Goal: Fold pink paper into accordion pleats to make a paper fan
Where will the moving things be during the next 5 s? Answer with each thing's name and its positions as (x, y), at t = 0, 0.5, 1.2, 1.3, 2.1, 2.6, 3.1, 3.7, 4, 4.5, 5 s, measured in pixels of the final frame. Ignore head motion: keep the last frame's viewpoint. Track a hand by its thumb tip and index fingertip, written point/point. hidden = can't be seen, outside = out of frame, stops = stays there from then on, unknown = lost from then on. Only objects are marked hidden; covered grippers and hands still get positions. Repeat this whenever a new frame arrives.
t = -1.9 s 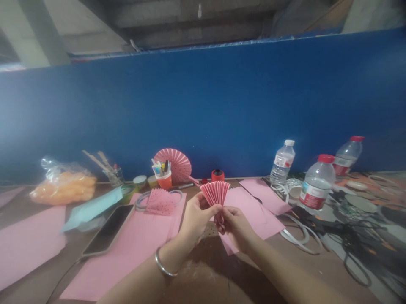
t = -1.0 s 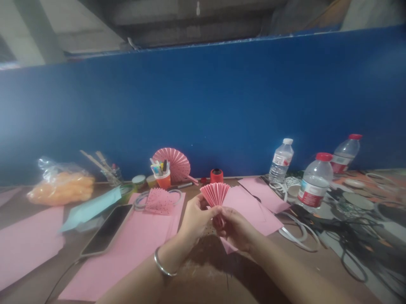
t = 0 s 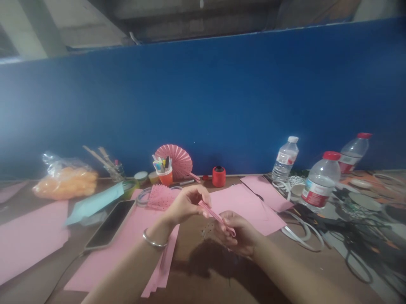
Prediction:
pleated pink paper strip: (216, 217) (222, 201) (223, 199) (223, 198) (226, 207) (228, 202) (226, 200) (228, 207) (225, 209) (224, 213) (218, 208)
left hand: (211, 219)/(206, 204) (211, 199)/(205, 199) (208, 200)/(203, 199) (208, 199)/(202, 198) (214, 206)/(212, 206) (217, 202)/(211, 203) (218, 202)/(211, 204) (227, 215)/(227, 215) (228, 213)/(225, 227) (225, 209)/(219, 225) (217, 210)/(211, 222)
right hand: (224, 219)/(226, 231) (225, 209)/(227, 199) (233, 204)/(236, 205) (235, 204)/(240, 206) (231, 213)/(232, 216) (234, 203)/(239, 207) (235, 196)/(242, 206) (232, 196)/(241, 209) (223, 202)/(231, 215) (223, 205)/(232, 219) (226, 202)/(222, 203)

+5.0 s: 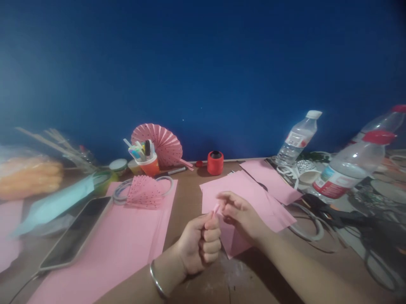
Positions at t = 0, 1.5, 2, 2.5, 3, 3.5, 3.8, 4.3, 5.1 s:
pleated pink paper strip: (215, 212) (222, 218) (221, 217) (220, 209) (221, 211) (219, 217) (222, 214) (216, 200) (221, 212)
left hand: (214, 214)/(206, 230) (217, 221)/(223, 221) (214, 221)/(219, 223) (212, 214)/(219, 214) (218, 214)/(222, 225) (218, 212)/(220, 215) (215, 208)/(217, 216) (214, 206)/(214, 226) (218, 217)/(220, 227)
right hand: (226, 207)/(220, 205) (222, 220)/(231, 222) (225, 217)/(226, 220) (224, 214)/(222, 207) (223, 212)/(224, 210) (221, 206)/(221, 209) (223, 205)/(220, 202) (234, 198)/(227, 194) (224, 201)/(224, 209)

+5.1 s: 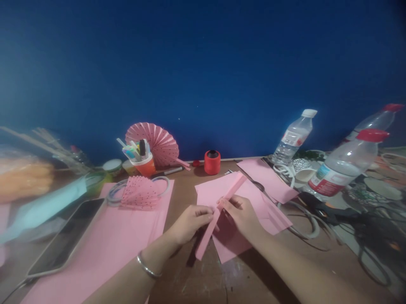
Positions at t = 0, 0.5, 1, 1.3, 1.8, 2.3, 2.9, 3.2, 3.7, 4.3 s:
pleated pink paper strip: (218, 212) (214, 219) (210, 221) (221, 215) (218, 218) (216, 222) (216, 222) (216, 222) (217, 217) (214, 192)
left hand: (215, 217)/(216, 227) (217, 222)/(217, 226) (213, 221)/(214, 222) (211, 214)/(214, 219) (216, 224)/(213, 217) (218, 228)/(215, 226) (217, 226)/(215, 227) (217, 228)/(216, 228) (220, 235)/(219, 222) (214, 210)/(213, 211)
right hand: (221, 201)/(221, 209) (216, 206)/(216, 217) (215, 221)/(212, 215) (224, 217)/(224, 216) (220, 220)/(221, 219) (222, 224)/(220, 222) (218, 225)/(219, 225) (218, 229)/(218, 225) (215, 236)/(215, 226) (216, 211)/(217, 209)

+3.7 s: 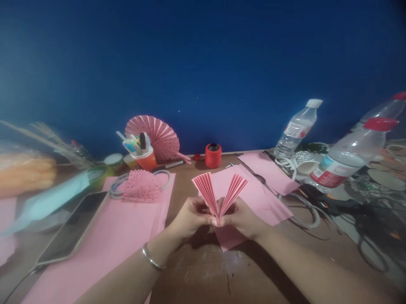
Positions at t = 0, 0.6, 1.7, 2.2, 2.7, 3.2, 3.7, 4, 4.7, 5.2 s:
pleated pink paper strip: (218, 208) (215, 184) (214, 186) (214, 186) (214, 187) (213, 188) (214, 188) (216, 189) (218, 193) (217, 194)
left hand: (221, 225)/(220, 212) (215, 202)/(214, 202) (215, 203)/(215, 203) (215, 206)/(217, 208) (215, 206)/(217, 209) (215, 206)/(217, 212) (215, 207)/(216, 212) (215, 209)/(218, 216) (216, 213)/(219, 218) (216, 215)/(219, 221)
right hand: (216, 226)/(216, 217) (217, 203)/(218, 200) (217, 201)/(217, 201) (216, 200)/(218, 206) (216, 201)/(218, 208) (216, 202)/(218, 211) (215, 203)/(215, 209) (217, 198)/(219, 209) (219, 196)/(223, 206) (217, 199)/(221, 207)

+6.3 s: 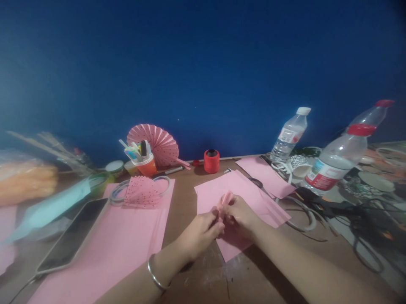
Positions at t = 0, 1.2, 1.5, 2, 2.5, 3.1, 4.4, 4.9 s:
pleated pink paper strip: (222, 206) (219, 205) (220, 205) (220, 203) (219, 207) (220, 204) (221, 194) (219, 197)
left hand: (221, 222)/(224, 230) (212, 209)/(212, 225) (213, 210)/(213, 225) (215, 215)/(214, 201) (211, 213)/(209, 216) (212, 212)/(206, 214) (212, 205)/(214, 208) (210, 204)/(213, 207)
right hand: (216, 206)/(221, 211) (220, 200)/(218, 201) (223, 200)/(222, 202) (230, 198)/(228, 195) (228, 203)/(227, 201) (229, 200)/(228, 199) (216, 205)/(216, 198) (216, 209)/(215, 206)

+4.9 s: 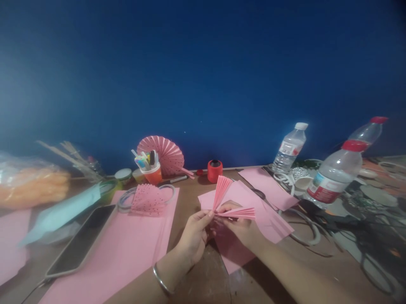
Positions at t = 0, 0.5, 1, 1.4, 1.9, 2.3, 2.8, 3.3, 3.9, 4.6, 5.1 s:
pleated pink paper strip: (223, 206) (224, 211) (224, 208) (232, 212) (238, 214) (238, 214) (235, 213) (227, 208) (225, 203) (204, 201) (203, 207)
left hand: (214, 213)/(217, 216) (216, 215)/(218, 221) (216, 217)/(212, 210) (219, 222)/(218, 219) (215, 220)/(216, 223) (217, 222)/(218, 224) (218, 223)/(218, 223) (211, 215)/(212, 216) (219, 218)/(219, 216) (199, 201)/(197, 197) (201, 203)/(198, 201)
right hand: (221, 218)/(220, 214) (221, 221)/(222, 223) (220, 217)/(223, 223) (221, 222)/(221, 221) (224, 225)/(223, 215) (224, 225)/(224, 218) (231, 222)/(230, 216) (233, 210)/(225, 205) (227, 204)/(227, 194) (227, 208)/(227, 203) (223, 218)/(219, 216)

